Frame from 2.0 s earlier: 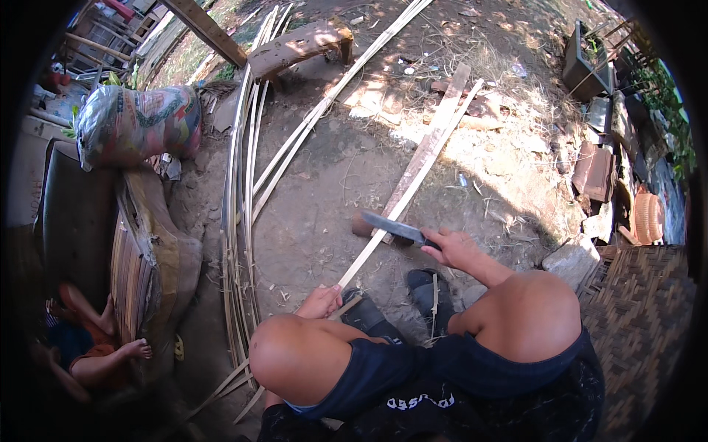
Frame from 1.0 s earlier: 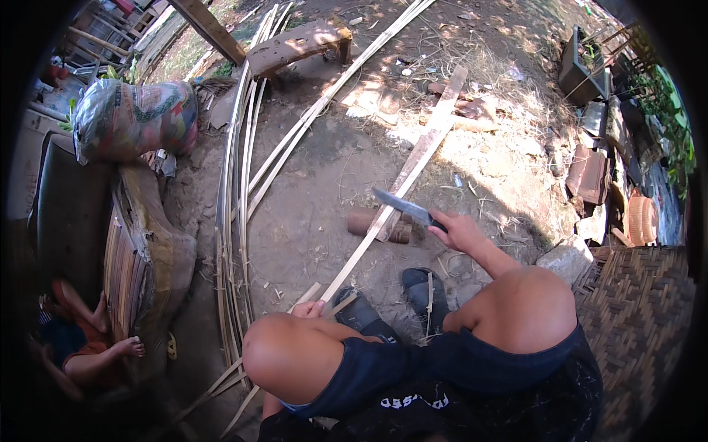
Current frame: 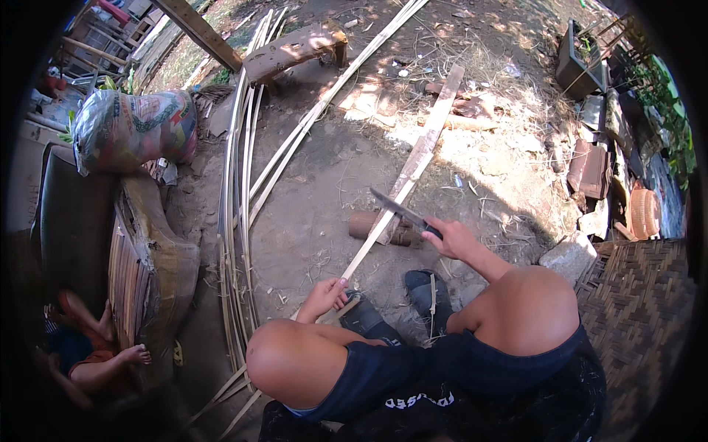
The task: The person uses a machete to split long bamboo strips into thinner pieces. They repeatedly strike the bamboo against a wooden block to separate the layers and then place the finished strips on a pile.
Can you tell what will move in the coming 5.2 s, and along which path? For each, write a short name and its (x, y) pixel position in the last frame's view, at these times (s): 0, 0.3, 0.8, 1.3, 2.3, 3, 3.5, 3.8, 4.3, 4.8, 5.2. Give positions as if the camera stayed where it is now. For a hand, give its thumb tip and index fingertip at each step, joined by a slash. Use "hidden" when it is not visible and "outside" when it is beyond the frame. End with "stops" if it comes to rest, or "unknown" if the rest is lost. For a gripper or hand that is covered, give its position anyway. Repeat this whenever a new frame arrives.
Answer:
machete with dark handle: (407, 214) (410, 209) (447, 182) (469, 163) (415, 211) (417, 216) (447, 177) (468, 200) (465, 191) (447, 189) (451, 205)
long pale bamboo strip: (351, 270) (348, 269) (338, 285) (336, 285) (335, 288) (337, 290) (324, 292) (237, 323) (258, 349) (259, 338) hidden
bunch of thin bamboo strips: (237, 383) (237, 383) (237, 383) (237, 383) (237, 383) (237, 383) (237, 383) (237, 383) (237, 383) (252, 394) (250, 364)
left hand: (343, 280)/(347, 290) (334, 282)/(338, 296) (327, 296)/(327, 312) (329, 294)/(334, 302) (328, 298)/(333, 318) (328, 301)/(334, 321) (324, 290)/(336, 308) (287, 286)/(281, 287) (268, 338)/(264, 337) (267, 340)/(275, 361) (263, 328)/(268, 337)
right hand: (424, 245)/(424, 229) (429, 229)/(431, 216) (453, 200)/(457, 190) (474, 179)/(476, 175) (434, 232)/(434, 217) (441, 229)/(441, 215) (458, 191)/(461, 183) (460, 193)/(462, 185) (464, 189)/(466, 182) (464, 205)/(465, 189) (487, 198)/(485, 183)

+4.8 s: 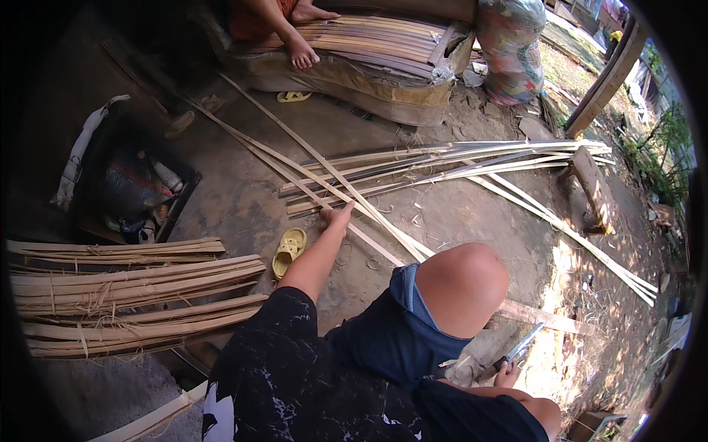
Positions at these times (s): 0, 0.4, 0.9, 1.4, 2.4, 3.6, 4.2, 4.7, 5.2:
bunch of thin bamboo strips: (341, 208) (381, 204) (478, 184) (616, 240) (674, 254) (617, 351) (587, 352) (579, 349) (575, 346)
left hand: (355, 202)/(323, 209) (364, 196)/(351, 200) (404, 147)/(408, 151) (616, 233)/(613, 260) (609, 211)/(589, 194) (456, 276)/(447, 257) (446, 284)/(441, 268) (462, 291)/(447, 276) (455, 295)/(449, 277)
right hand: (505, 362)/(514, 360) (526, 378)/(532, 374) (571, 323)/(574, 333) (579, 231)/(570, 190) (562, 216)/(570, 195) (645, 308)/(640, 294) (622, 326)/(616, 305) (618, 331)/(614, 308) (617, 324)/(612, 305)

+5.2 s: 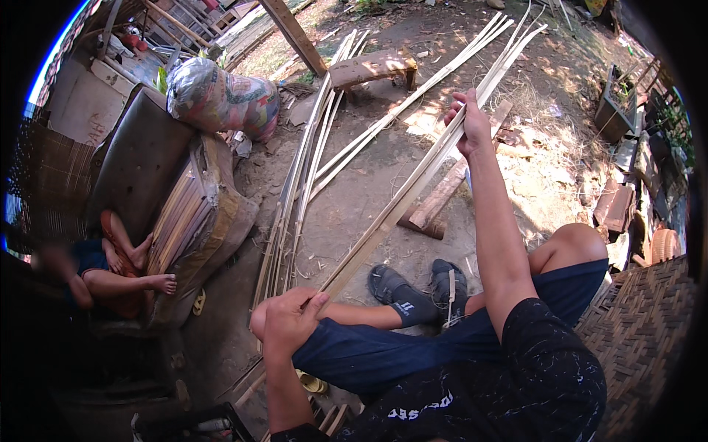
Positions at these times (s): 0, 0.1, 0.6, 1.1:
left hand: (328, 297)/(315, 293) (327, 296)/(318, 297) (319, 291)/(293, 294) (318, 293)/(293, 297)

